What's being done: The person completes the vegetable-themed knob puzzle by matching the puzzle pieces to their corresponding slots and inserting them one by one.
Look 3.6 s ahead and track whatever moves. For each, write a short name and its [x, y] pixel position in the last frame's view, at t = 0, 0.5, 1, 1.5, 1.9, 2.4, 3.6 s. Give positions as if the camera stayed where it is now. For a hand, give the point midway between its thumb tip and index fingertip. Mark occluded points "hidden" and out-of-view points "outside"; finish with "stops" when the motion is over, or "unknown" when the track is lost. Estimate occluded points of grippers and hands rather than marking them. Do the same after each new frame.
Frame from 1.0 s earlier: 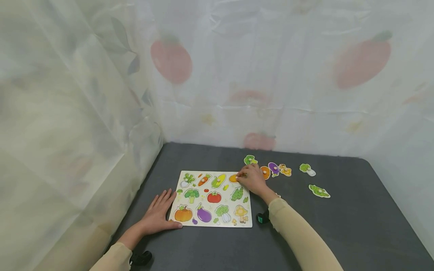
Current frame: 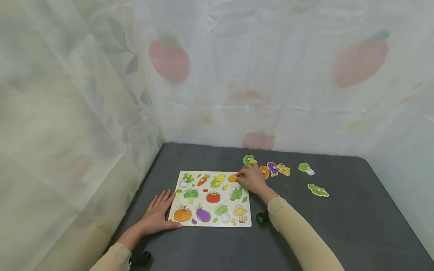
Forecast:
green broccoli puzzle piece: [250, 160] [250, 160] [250, 160] [249, 160] [249, 162] [248, 163] [231, 163]
right hand: [231, 179] [242, 168] [248, 161] [246, 160] [245, 161] [244, 163] [227, 163]

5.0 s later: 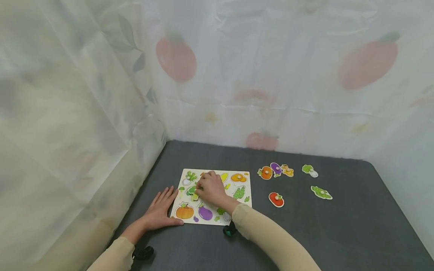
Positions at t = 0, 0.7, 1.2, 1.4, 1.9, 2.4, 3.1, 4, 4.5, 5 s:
right hand: [191, 192] [189, 193] [188, 193] [188, 193] [188, 194] [188, 193] [189, 190] [250, 174] [271, 191] [273, 199]

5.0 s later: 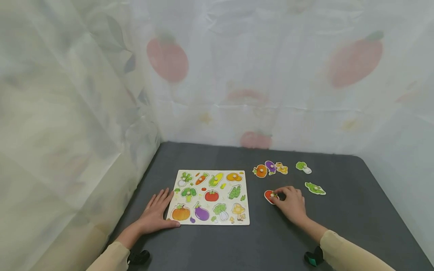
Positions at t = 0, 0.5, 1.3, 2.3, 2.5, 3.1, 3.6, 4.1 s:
red tomato puzzle piece: [272, 197] [271, 197] [271, 197] [265, 190] [257, 189] [229, 191] [217, 195] [212, 195]
right hand: [268, 197] [269, 197] [268, 198] [262, 192] [253, 190] [225, 191] [212, 195] [208, 196]

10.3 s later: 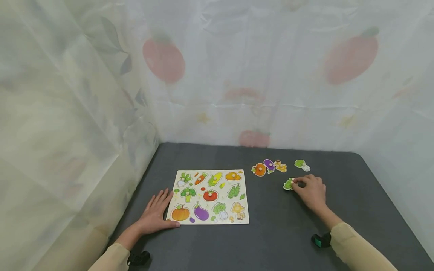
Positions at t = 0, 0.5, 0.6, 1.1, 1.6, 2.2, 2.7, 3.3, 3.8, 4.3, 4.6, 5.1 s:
green pea pod puzzle piece: [291, 184] [265, 181] [260, 181] [241, 187] [234, 192] stops
right hand: [289, 185] [262, 182] [258, 182] [238, 186] [231, 191] [230, 192] [230, 192] [230, 192] [230, 192] [232, 190] [244, 179] [259, 169]

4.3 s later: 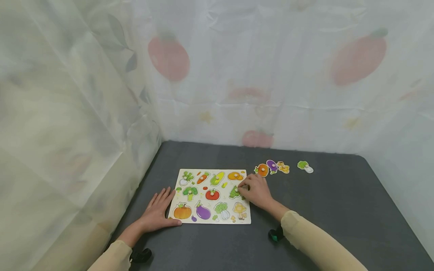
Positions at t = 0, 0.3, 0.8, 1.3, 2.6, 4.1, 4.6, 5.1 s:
orange pumpkin puzzle piece: [262, 170] [262, 170] [262, 170] [261, 170] [259, 172] [259, 173] [259, 172] [241, 172]
right hand: [234, 190] [247, 179] [261, 169] [260, 170] [257, 172] [256, 173] [255, 172] [237, 173]

